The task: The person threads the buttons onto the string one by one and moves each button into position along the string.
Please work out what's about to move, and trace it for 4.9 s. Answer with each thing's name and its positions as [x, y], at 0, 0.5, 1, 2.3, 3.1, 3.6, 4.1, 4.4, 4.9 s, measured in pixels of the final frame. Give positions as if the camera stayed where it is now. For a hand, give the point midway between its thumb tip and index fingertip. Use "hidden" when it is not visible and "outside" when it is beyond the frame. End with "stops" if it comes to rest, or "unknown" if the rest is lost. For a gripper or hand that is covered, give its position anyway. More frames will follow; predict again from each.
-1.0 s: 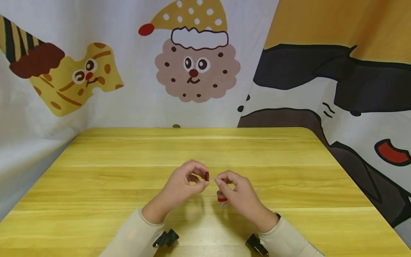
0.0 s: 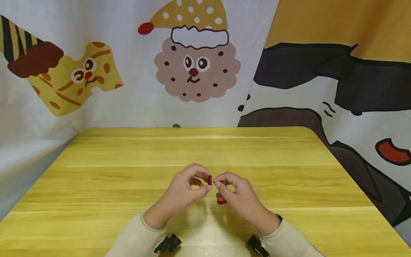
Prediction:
pale string with red and pink buttons: [222, 199] [221, 200] [224, 202] [222, 202] [223, 201] [222, 202] [221, 202] [216, 199] [208, 194]

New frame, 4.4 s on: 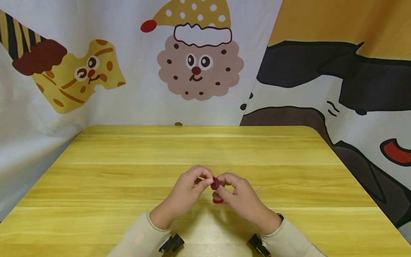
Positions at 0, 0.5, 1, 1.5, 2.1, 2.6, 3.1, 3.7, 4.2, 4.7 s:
dark maroon button: [215, 183] [213, 183] [212, 184] [212, 188] [212, 190] [212, 190] [211, 188] [209, 186] [207, 183] [205, 182]
pale string with red and pink buttons: [218, 198] [210, 193] [211, 194] [212, 196] [214, 198] [214, 197] [212, 195] [210, 193] [209, 191] [206, 188]
left hand: [214, 183] [213, 182] [214, 182] [215, 183] [215, 183] [213, 182] [212, 180] [211, 178] [208, 176] [205, 174]
right hand: [214, 187] [217, 183] [215, 182] [214, 187] [213, 190] [214, 190] [224, 189] [232, 204] [235, 205] [237, 202]

